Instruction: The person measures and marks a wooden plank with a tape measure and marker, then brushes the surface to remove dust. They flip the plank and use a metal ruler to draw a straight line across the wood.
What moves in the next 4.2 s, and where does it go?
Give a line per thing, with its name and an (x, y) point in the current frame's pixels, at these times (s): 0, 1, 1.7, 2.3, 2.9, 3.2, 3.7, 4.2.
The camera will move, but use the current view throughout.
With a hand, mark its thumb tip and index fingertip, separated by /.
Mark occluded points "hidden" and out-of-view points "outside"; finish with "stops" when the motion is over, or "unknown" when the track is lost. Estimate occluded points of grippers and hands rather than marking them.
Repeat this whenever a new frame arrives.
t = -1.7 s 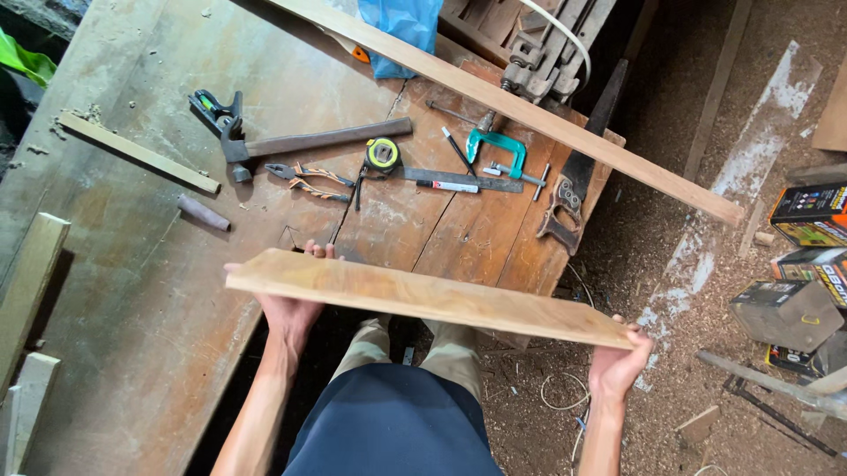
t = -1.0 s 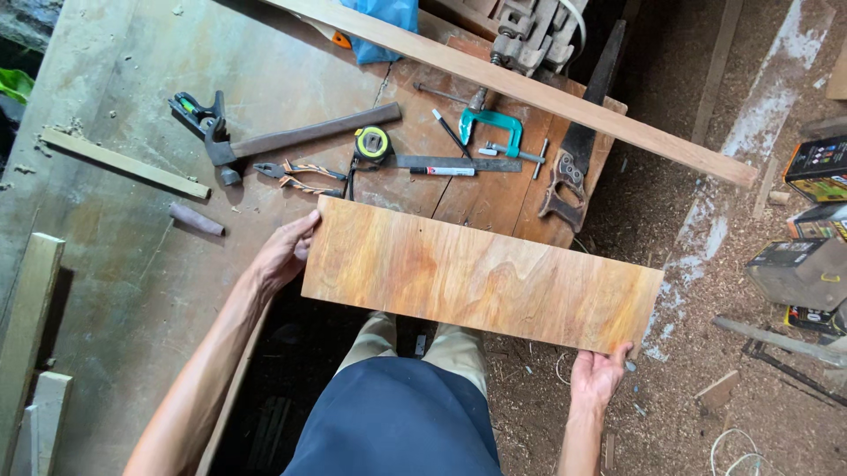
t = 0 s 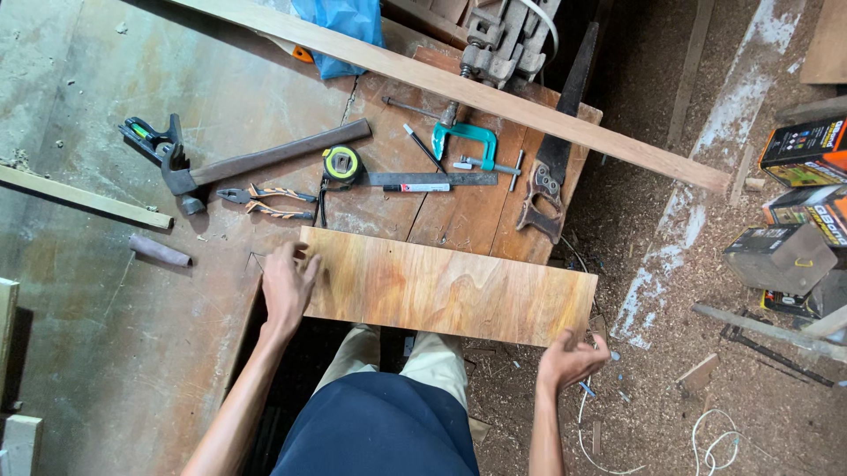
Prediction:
metal ruler: (431, 178) (407, 200) (397, 251) (391, 260) (388, 265) (384, 275) (385, 289) (380, 282)
left hand: (319, 259)/(303, 248) (340, 336)/(335, 325) (387, 268)/(395, 258) (378, 274)/(386, 265) (377, 283)/(385, 270) (370, 274)/(376, 265) (343, 288)/(345, 275) (370, 303)/(372, 295)
right hand: (571, 331)/(599, 336) (458, 206)/(461, 194) (411, 312)/(410, 294) (406, 323)/(403, 305) (408, 330)/(404, 312) (407, 336)/(403, 317) (428, 322)/(421, 307) (414, 337)/(408, 323)

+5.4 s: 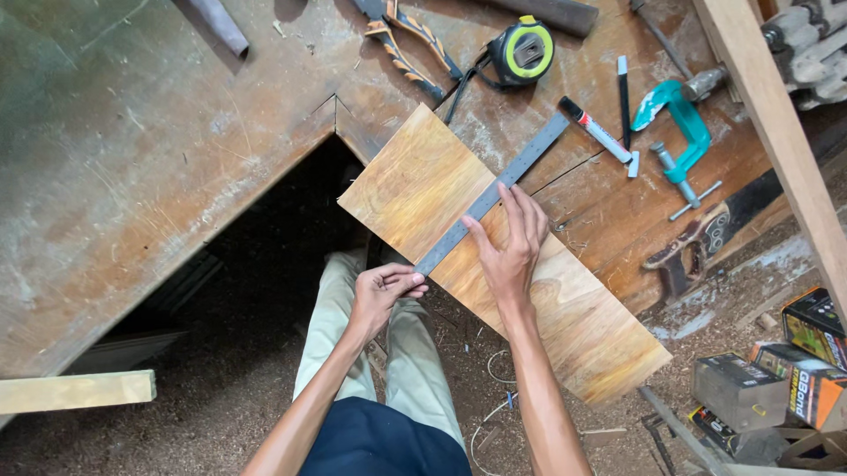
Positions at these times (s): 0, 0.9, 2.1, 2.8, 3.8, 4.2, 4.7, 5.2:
right hand: (463, 220)/(503, 185) (471, 215)/(503, 187) (472, 214)/(503, 187) (474, 212)/(504, 186) stops

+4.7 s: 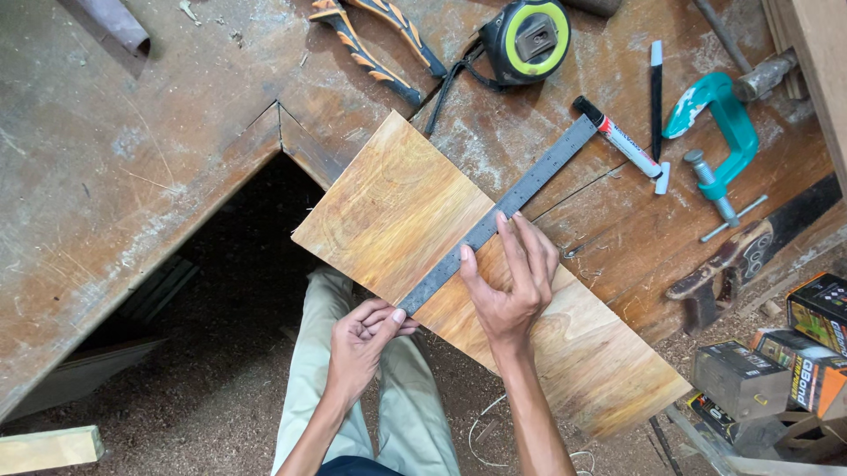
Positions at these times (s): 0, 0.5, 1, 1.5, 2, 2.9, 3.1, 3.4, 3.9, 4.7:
left hand: (396, 313)/(402, 310) (398, 315)/(403, 308) (403, 313)/(403, 311) (414, 307)/(406, 311) (413, 306)/(410, 304) (412, 304)/(402, 311) (412, 306)/(404, 310) (411, 301)/(403, 310) stops
right hand: (468, 250)/(501, 217) (465, 250)/(498, 220) (465, 251)/(497, 220) (467, 251)/(511, 223) (468, 249)/(510, 222) (468, 251)/(500, 221) (467, 251)/(504, 222) (527, 210)/(577, 186) (505, 215)/(597, 145) (506, 213)/(512, 183)

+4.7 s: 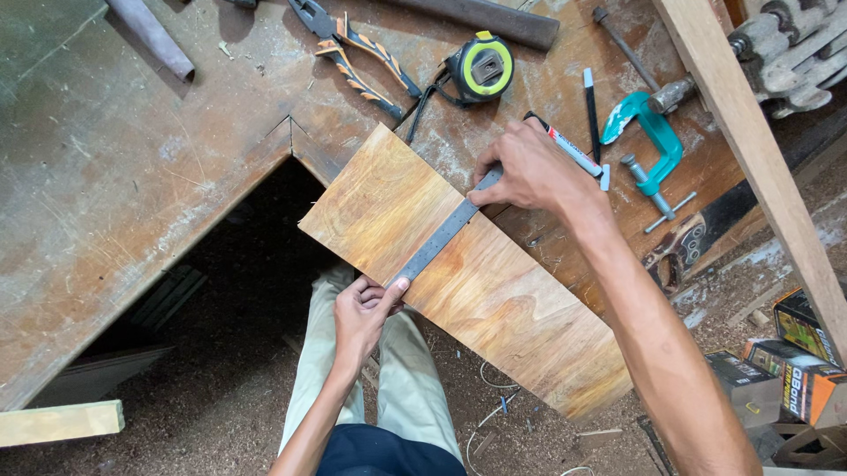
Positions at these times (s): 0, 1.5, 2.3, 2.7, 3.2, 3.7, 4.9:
metal ruler: (459, 218) (458, 225) (435, 231) (433, 205) (436, 192) (434, 187) (429, 186)
left hand: (402, 283)/(392, 293) (401, 289)/(394, 298) (366, 275)/(362, 281) (360, 168)/(336, 160) (369, 133)/(355, 124) (365, 127)/(348, 122) (361, 124)/(343, 122)
right hand: (476, 206)/(481, 182) (475, 203)/(485, 183) (474, 208)/(490, 191) (472, 225)/(485, 226) (463, 225)/(474, 232) (465, 214)/(492, 216) (461, 217)/(470, 213)

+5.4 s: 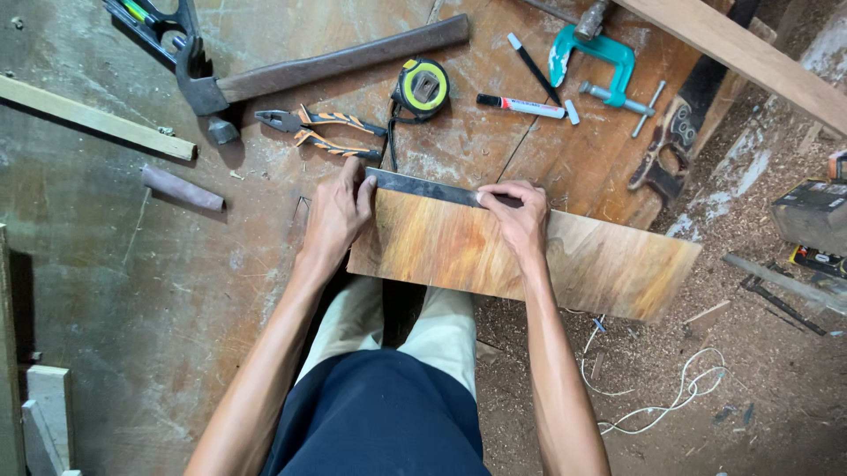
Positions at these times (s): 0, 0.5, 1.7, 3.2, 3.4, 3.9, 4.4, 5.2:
metal ruler: (442, 192) (444, 197) (442, 195) (442, 192) (441, 194) (442, 235) (435, 256) (434, 253)
left hand: (369, 180)/(361, 172) (367, 188)/(361, 168) (368, 183)/(360, 175) (366, 183)/(357, 172) (365, 182)/(357, 173) (405, 194)/(396, 179) (453, 228)/(460, 182) (445, 229)/(455, 184)
right hand: (481, 200)/(484, 193) (480, 205)/(483, 198) (479, 202)/(483, 194) (473, 224)/(481, 186) (477, 214)/(480, 187) (469, 276)/(471, 266) (422, 283)/(423, 276) (425, 290)/(426, 283)

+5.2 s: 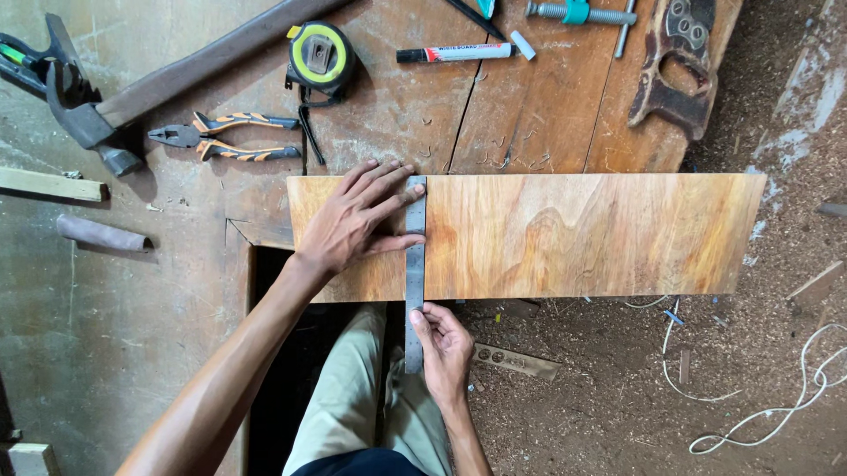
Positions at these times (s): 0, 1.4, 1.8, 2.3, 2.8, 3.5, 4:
whiteboard marker with black cap: (455, 53) (455, 53) (455, 53) (455, 53) (455, 53) (455, 53) (445, 24)
right hand: (417, 318)/(418, 308) (418, 316)/(420, 306) (417, 316)/(419, 305) (419, 316)/(421, 303) (419, 316)/(421, 304) (466, 255)/(472, 253) (453, 55)/(452, 24)

